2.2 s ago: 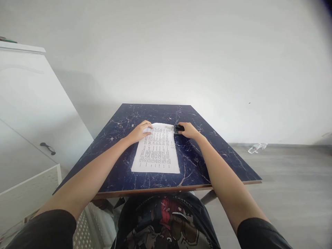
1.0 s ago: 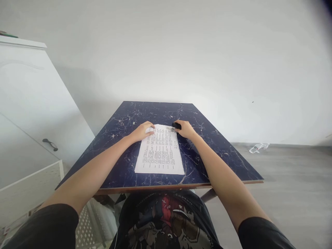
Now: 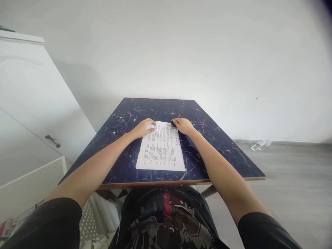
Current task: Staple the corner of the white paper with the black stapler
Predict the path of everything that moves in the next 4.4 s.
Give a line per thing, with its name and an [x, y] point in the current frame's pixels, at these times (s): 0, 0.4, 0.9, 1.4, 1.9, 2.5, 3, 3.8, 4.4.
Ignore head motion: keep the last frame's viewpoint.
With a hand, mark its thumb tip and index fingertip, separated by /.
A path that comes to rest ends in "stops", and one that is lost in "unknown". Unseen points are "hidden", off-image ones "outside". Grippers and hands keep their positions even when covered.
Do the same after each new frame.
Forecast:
white printed paper: [161, 145] [161, 144] [161, 145] [161, 145] [161, 146] [167, 143] [166, 139] stops
black stapler: [175, 124] [174, 124] [173, 125] [176, 123] [187, 122] [186, 117] [170, 126] stops
left hand: [155, 129]/[156, 126] [155, 129]/[156, 126] [155, 129]/[156, 126] [154, 130]/[156, 127] [154, 130]/[155, 128] [156, 140]/[162, 133] [156, 135]/[157, 128] stops
right hand: [174, 120]/[171, 122] [173, 120]/[171, 124] [173, 123]/[171, 127] [173, 123]/[171, 121] [187, 124]/[186, 117] [184, 120]/[187, 118] [171, 129]/[172, 126] [176, 123]/[173, 124] [174, 124]/[172, 124]

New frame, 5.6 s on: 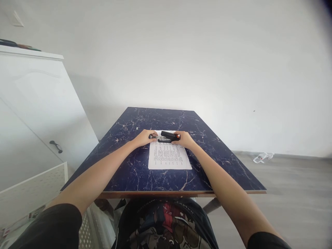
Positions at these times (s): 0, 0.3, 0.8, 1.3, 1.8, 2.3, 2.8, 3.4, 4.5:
black stapler: [169, 137] [169, 133] [164, 133] [164, 132] [168, 134] [168, 137] stops
small strip of staples: [137, 129] [137, 129] [137, 129] [137, 129] [137, 129] [137, 129] [137, 129] [137, 129] [146, 128]
left hand: [157, 140]/[158, 137] [157, 136]/[156, 130] [152, 126]/[156, 127] [154, 128]/[155, 129] [154, 126]/[155, 126] [162, 136]/[162, 136] [165, 139]/[165, 139] [138, 128]/[138, 125] [148, 128]/[148, 127]
right hand: [172, 142]/[173, 137] [173, 137]/[173, 132] [172, 135]/[166, 134] [172, 134]/[167, 133] [171, 137]/[173, 134] [169, 140]/[170, 132] [166, 140]/[165, 136] [190, 134]/[189, 134] [195, 135]/[190, 129]

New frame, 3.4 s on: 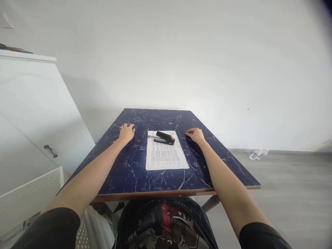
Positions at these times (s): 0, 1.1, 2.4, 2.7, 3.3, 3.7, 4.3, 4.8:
small strip of staples: [134, 129] [142, 129] [150, 135] [150, 135] [150, 135] [150, 135] [150, 135] hidden
left hand: [135, 129]/[135, 127] [145, 129]/[145, 128] [154, 138]/[154, 136] [154, 137]/[153, 135] [153, 138]/[153, 136] [153, 138]/[153, 136] [153, 138]/[153, 136] [151, 137]/[151, 134]
right hand: [187, 134]/[186, 133] [191, 134]/[187, 129] [166, 141]/[163, 135] stops

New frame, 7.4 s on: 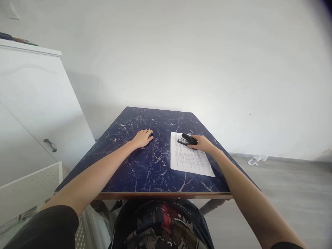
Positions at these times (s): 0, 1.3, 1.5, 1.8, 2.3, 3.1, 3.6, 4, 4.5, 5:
white printed paper: [189, 153] [196, 153] [196, 153] [196, 153] [196, 153] [197, 153] [159, 154] [135, 152] [132, 152] [132, 152]
black stapler: [188, 140] [195, 142] [195, 142] [195, 142] [195, 142] [194, 141] [159, 141] [135, 139] stops
left hand: [153, 136]/[154, 133] [153, 137]/[153, 134] [153, 137]/[153, 134] [152, 137]/[153, 134] [152, 137]/[153, 134] [116, 126]/[109, 128] stops
right hand: [188, 145]/[188, 141] [213, 136]/[213, 139] [221, 137]/[220, 140] [226, 139]/[225, 139] [214, 134]/[213, 137] [193, 146]/[191, 138] [159, 146]/[160, 140] [135, 145]/[136, 139] [165, 126]/[165, 125] [186, 132]/[185, 131]

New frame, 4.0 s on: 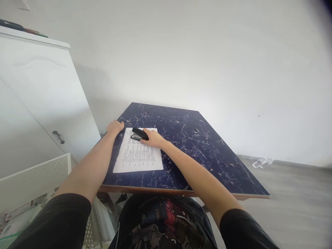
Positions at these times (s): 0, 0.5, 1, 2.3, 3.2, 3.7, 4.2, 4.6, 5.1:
white printed paper: [140, 148] [137, 148] [137, 148] [137, 148] [137, 148] [137, 148] [136, 148] [157, 152] [162, 152]
black stapler: [140, 135] [140, 135] [140, 135] [140, 135] [140, 135] [140, 135] [136, 133] [155, 137] [160, 138]
left hand: [123, 122]/[116, 123] [123, 122]/[115, 123] [123, 122]/[116, 123] [122, 122]/[115, 123] [122, 122]/[116, 123] [122, 122]/[115, 123] [122, 122]/[115, 123] [122, 122]/[115, 123] [145, 122]/[147, 121]
right hand: [141, 141]/[141, 135] [171, 123]/[171, 122] [191, 131]/[190, 130] unknown

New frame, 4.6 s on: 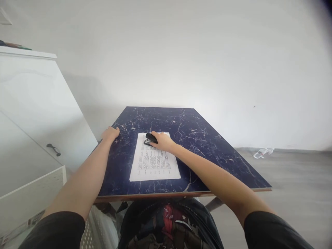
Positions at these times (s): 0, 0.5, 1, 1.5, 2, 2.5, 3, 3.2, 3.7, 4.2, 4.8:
white printed paper: [155, 155] [160, 155] [160, 155] [162, 154] stops
black stapler: [151, 140] [157, 141] [174, 128] [182, 133] [180, 133] [177, 132] [175, 132] stops
left hand: [118, 128]/[111, 130] [140, 126]/[142, 124] [155, 137]/[155, 135] stops
right hand: [150, 144]/[150, 138] [156, 144]/[156, 139] [173, 132]/[172, 127] [181, 136]/[179, 131] [179, 136]/[176, 131] [175, 135]/[171, 129] [174, 134]/[171, 128] [174, 134]/[171, 128] [175, 134]/[170, 128] [174, 134]/[170, 128] [173, 126]/[172, 132]

